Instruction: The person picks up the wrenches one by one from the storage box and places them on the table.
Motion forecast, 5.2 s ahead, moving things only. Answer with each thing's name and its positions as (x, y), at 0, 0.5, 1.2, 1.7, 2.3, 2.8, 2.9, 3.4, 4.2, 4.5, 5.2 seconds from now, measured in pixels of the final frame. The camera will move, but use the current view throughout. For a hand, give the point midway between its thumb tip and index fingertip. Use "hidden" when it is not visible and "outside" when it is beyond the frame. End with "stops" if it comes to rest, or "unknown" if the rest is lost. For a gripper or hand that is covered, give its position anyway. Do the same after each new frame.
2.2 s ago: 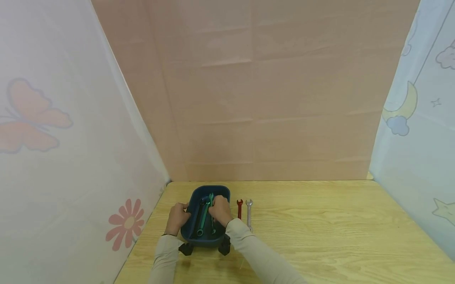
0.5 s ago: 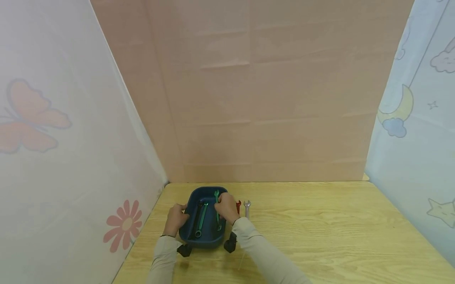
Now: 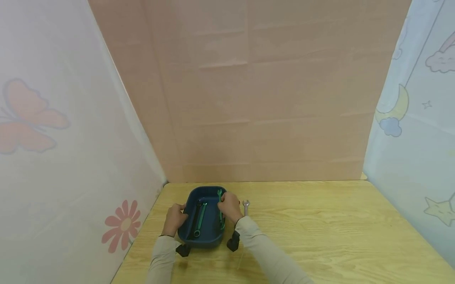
green combination wrench: (221, 210) (223, 209) (227, 208) (232, 207) (235, 207) (240, 208) (242, 209) (247, 212) (253, 216) stops
right hand: (227, 205) (229, 204) (234, 203) (235, 201) (238, 203) (243, 204) (244, 205) (248, 207) (256, 212) (258, 215) (260, 218)

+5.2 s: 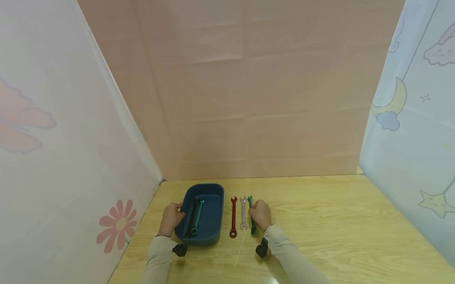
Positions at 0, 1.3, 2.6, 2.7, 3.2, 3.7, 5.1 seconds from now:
right hand: (258, 215) (256, 214) (256, 214) (256, 213) (258, 206) (256, 202) (245, 196)

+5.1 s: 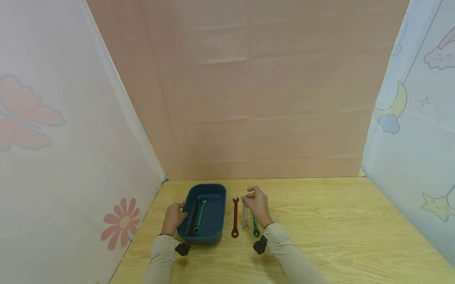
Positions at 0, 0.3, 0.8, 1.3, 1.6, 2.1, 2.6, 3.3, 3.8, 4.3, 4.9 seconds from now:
right hand: (248, 196) (245, 195) (243, 192) (239, 191) (236, 191) (232, 191) (226, 194) (217, 198) (213, 201) (210, 202) (207, 204)

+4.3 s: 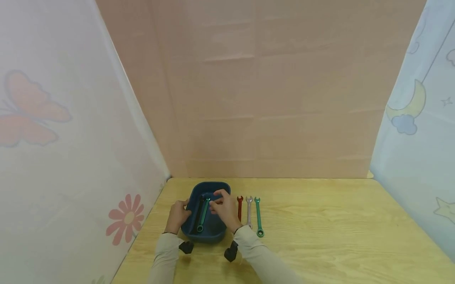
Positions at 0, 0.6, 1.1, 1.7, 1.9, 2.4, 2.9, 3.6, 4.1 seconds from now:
right hand: (213, 202) (210, 203) (207, 205) (205, 207) (205, 207) (205, 208) (205, 212) (204, 218) (204, 221)

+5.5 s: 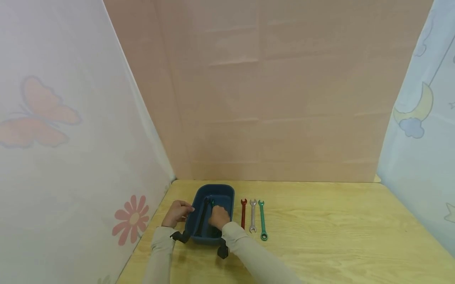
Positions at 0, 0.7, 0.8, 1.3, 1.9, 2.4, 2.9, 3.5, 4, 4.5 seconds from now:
green combination wrench: (212, 216) (212, 215) (212, 215) (212, 214) (212, 212) (213, 210) (215, 209) (217, 208) (219, 207) (222, 205)
right hand: (214, 224) (214, 223) (214, 223) (214, 223) (216, 221) (217, 218) (219, 217) (220, 215) (224, 213) (225, 211)

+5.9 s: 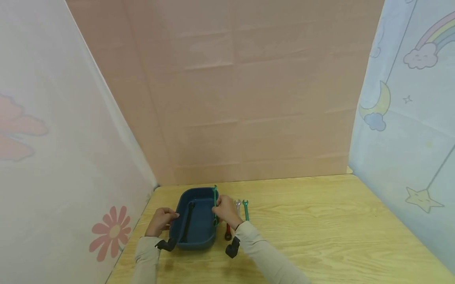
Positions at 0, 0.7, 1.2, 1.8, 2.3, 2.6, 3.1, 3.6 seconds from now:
green combination wrench: (215, 206) (221, 205) (225, 205) (231, 208) (235, 209) (238, 209) (245, 212) (252, 216)
right hand: (218, 211) (224, 209) (228, 209) (233, 212) (238, 213) (241, 214) (250, 217) (256, 221)

